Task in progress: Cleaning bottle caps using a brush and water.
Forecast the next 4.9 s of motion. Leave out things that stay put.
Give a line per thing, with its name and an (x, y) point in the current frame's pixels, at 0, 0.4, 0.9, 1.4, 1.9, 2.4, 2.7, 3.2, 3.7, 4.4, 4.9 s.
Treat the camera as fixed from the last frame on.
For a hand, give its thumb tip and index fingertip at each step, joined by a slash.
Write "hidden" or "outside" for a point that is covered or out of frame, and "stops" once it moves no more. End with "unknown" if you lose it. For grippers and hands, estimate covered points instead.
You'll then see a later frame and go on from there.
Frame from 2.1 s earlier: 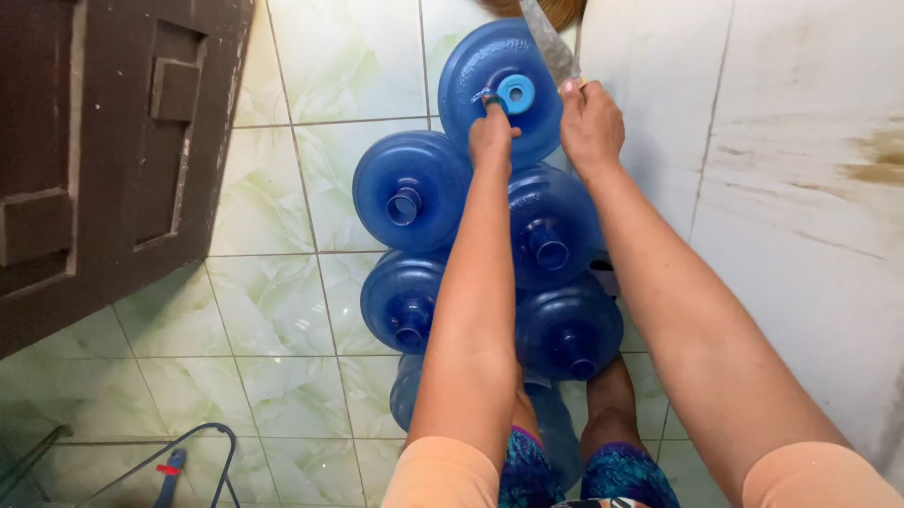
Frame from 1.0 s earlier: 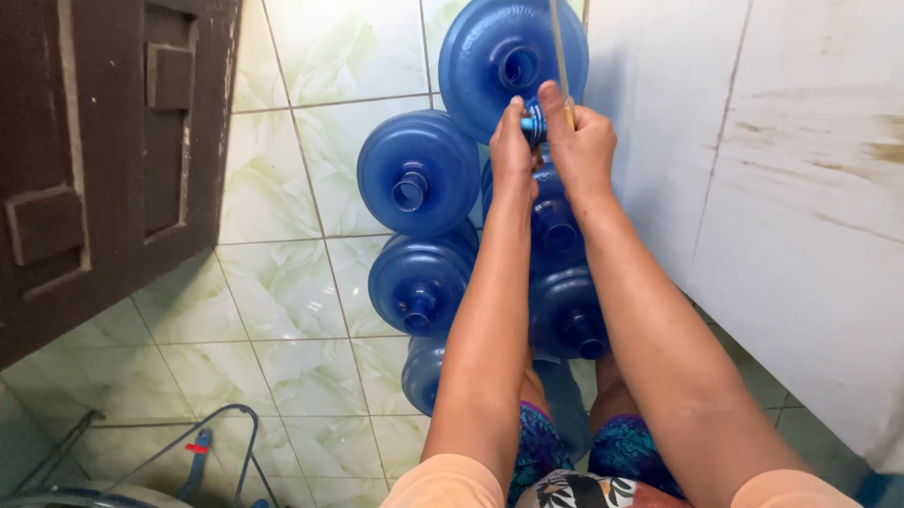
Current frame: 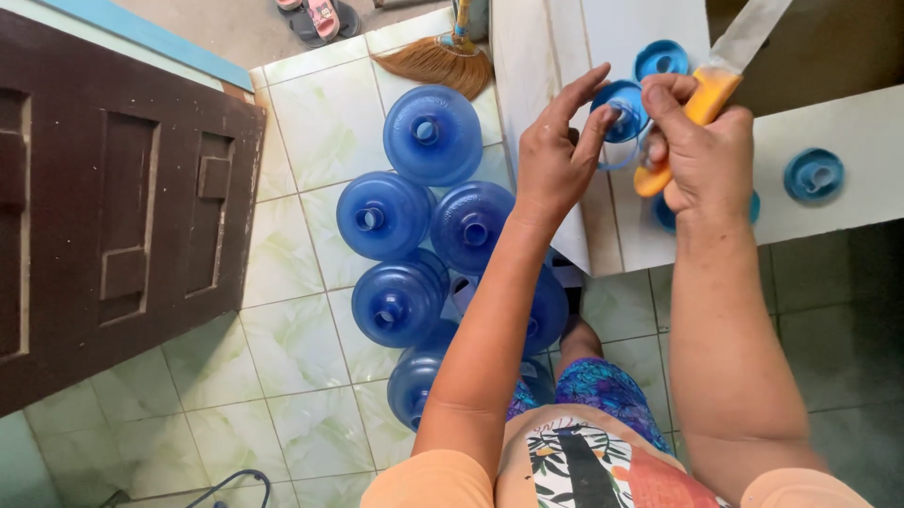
knife with yellow-orange handle: (718, 73) (712, 79) (578, 134) (449, 184) (447, 175) (448, 167) (447, 165) (465, 127) (462, 190) (637, 300) (812, 408)
blue plastic seal strips: (619, 152) (633, 163) (491, 156) (459, 142) (439, 134) (426, 128) (427, 131) (440, 137) (436, 174) (628, 309) (775, 407)
left hand: (613, 100)/(604, 58) (624, 125)/(616, 91) (477, 131)/(469, 112) (407, 136)/(397, 123) (409, 139)/(413, 119) (419, 130)/(419, 120) (420, 133)/(421, 121) (431, 149)/(435, 134) (422, 173)/(425, 174) (594, 296)/(598, 288) (723, 351)/(720, 344)
right hand: (653, 87)/(653, 92) (652, 105)/(665, 99) (556, 158)/(541, 149) (457, 180)/(451, 166) (451, 166)/(447, 159) (455, 161)/(451, 154) (445, 158)/(446, 151) (464, 147)/(466, 126) (455, 198)/(470, 176) (619, 318)/(616, 263) (779, 409)/(805, 370)

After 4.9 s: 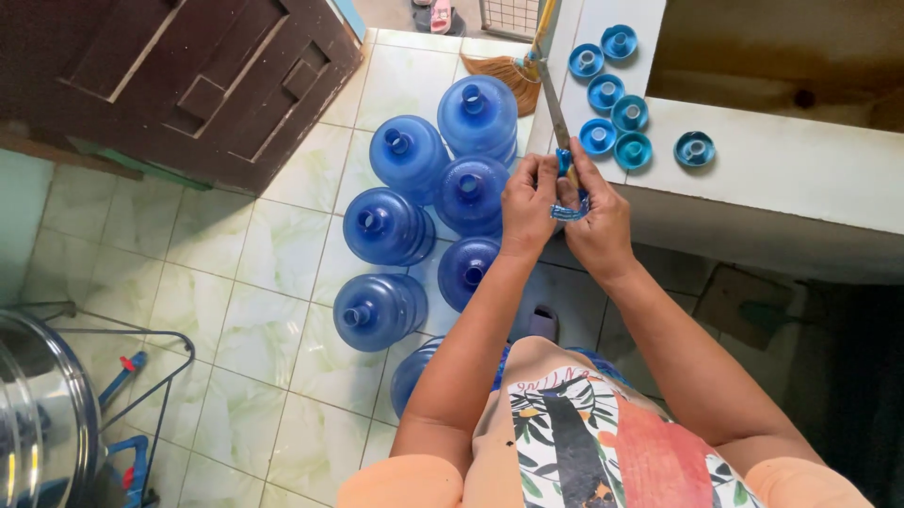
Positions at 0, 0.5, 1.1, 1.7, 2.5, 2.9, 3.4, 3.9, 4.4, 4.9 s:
knife with yellow-orange handle: (562, 138) (791, 136) outside outside outside outside outside outside outside outside
blue plastic seal strips: (568, 206) (747, 207) outside outside outside outside hidden hidden hidden hidden
left hand: (549, 157)/(556, 171) (731, 193)/(730, 186) outside outside outside outside outside outside outside (903, 119)/outside
right hand: (561, 182)/(575, 137) (750, 194)/(788, 150) outside outside outside outside outside outside outside outside

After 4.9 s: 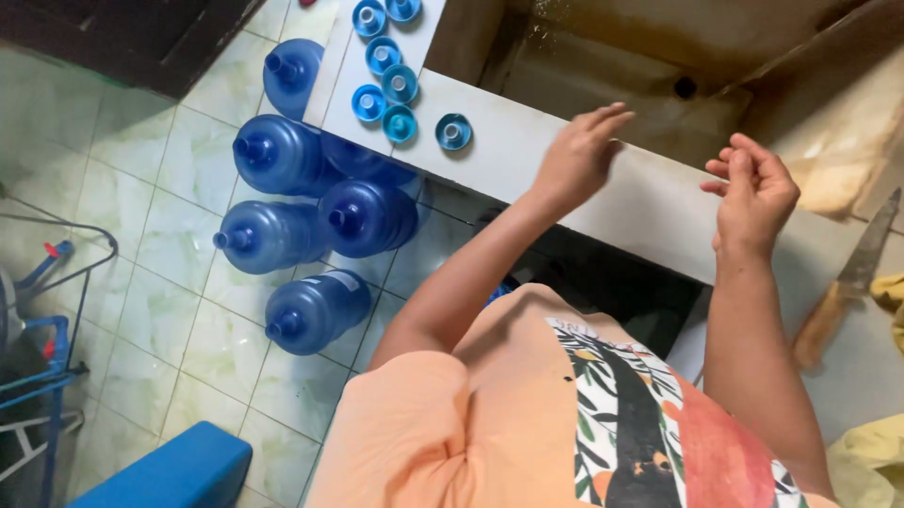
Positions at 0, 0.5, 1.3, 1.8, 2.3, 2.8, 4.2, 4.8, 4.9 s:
teal-blue bottle cap: (453, 133) hidden hidden (852, 22) (795, 62) (774, 62) outside outside outside
left hand: (617, 146)/(628, 113) (487, 119)/(504, 89) outside outside (822, 41)/(833, 24) (800, 3)/(815, 38) outside outside outside
right hand: (740, 148)/(737, 136) (831, 45)/(832, 32) (824, 33)/(801, 30) outside outside outside outside outside outside

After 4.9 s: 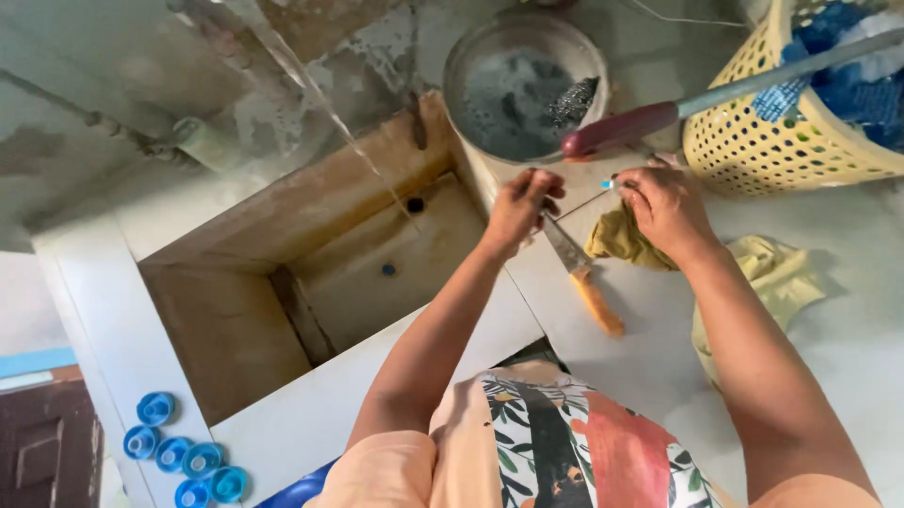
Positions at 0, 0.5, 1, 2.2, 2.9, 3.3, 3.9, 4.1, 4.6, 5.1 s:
teal-blue bottle cap: (540, 206) (385, 203) (391, 199) (382, 224) (365, 234) (357, 235) (429, 210) (442, 180) (441, 140) (433, 201)
white toothbrush: (621, 183) (493, 101) (410, 201) (401, 215) (371, 237) (396, 230) (452, 180) (469, 165) (507, 131) (445, 223)
left hand: (541, 169)/(555, 180) (348, 188)/(381, 178) (352, 202)/(386, 175) (341, 216)/(383, 200) (325, 235)/(356, 211) (314, 230)/(350, 204) (411, 188)/(425, 191) (440, 161)/(434, 162) (462, 128)/(455, 128) (407, 184)/(443, 186)
right hand: (631, 187)/(620, 174) (496, 115)/(491, 114) (405, 204)/(406, 204) (396, 216)/(398, 217) (361, 243)/(363, 242) (390, 232)/(390, 232) (532, 125)/(522, 118) (529, 126)/(522, 117) (524, 135)/(517, 133) (464, 225)/(463, 226)

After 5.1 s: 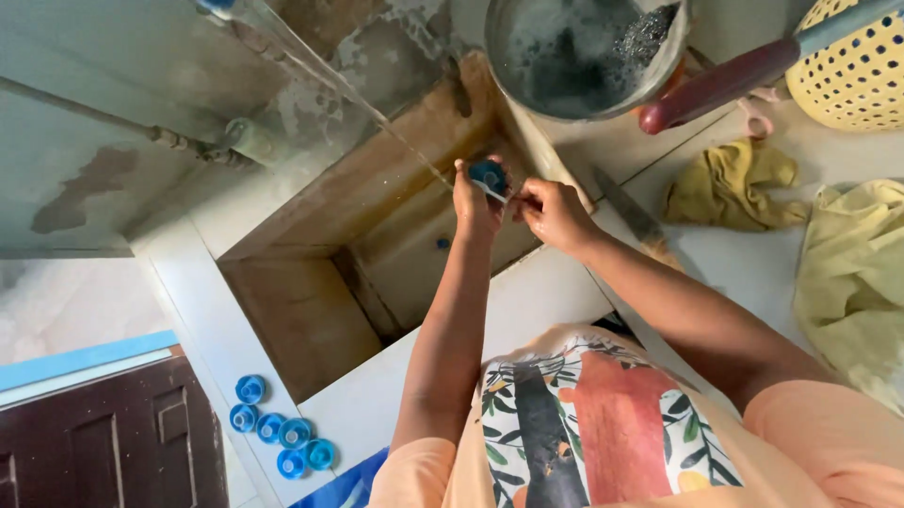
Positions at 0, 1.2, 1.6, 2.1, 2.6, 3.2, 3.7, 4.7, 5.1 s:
teal-blue bottle cap: (487, 178) (413, 246) (403, 246) (392, 244) (376, 244) (380, 240) (390, 233) (422, 254) (422, 242)
white toothbrush: (501, 199) (409, 240) (414, 262) (400, 247) (415, 261) (408, 238) (415, 246) (424, 235) (422, 231)
left hand: (459, 162)/(497, 161) (372, 248)/(403, 230) (359, 261)/(388, 224) (339, 251)/(385, 218) (329, 254)/(378, 221) (332, 251)/(369, 218) (335, 241)/(388, 210) (402, 208)/(428, 237) (379, 218)/(427, 226)
right hand: (523, 202)/(521, 203) (416, 244)/(422, 241) (424, 263)/(431, 260) (414, 245)/(418, 244) (415, 256)/(422, 260) (419, 236)/(424, 238) (421, 251)/(433, 256) (432, 234)/(433, 226) (430, 237)/(436, 231)

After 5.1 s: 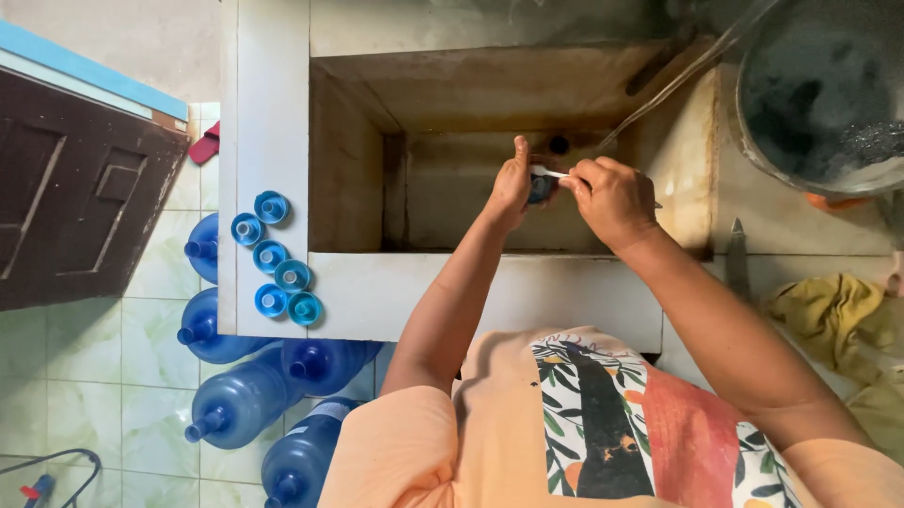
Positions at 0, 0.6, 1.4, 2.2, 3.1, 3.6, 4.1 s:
teal-blue bottle cap: (538, 185) (542, 157) (524, 160) (528, 165) (544, 169) (544, 160) (544, 150)
white toothbrush: (562, 175) (570, 184) (542, 192) (545, 184) (570, 179) (563, 185) (549, 194)
left hand: (517, 134)/(552, 173) (524, 125)/(559, 148) (495, 126)/(524, 134) (477, 134)/(532, 150) (532, 134)/(554, 166) (558, 137)/(547, 159) (523, 121)/(559, 129)
right hand: (566, 187)/(575, 185) (578, 190)/(586, 190) (551, 199)/(549, 216) (553, 197)/(562, 217) (575, 183)/(594, 184) (570, 192)/(593, 201) (552, 195)/(561, 211)

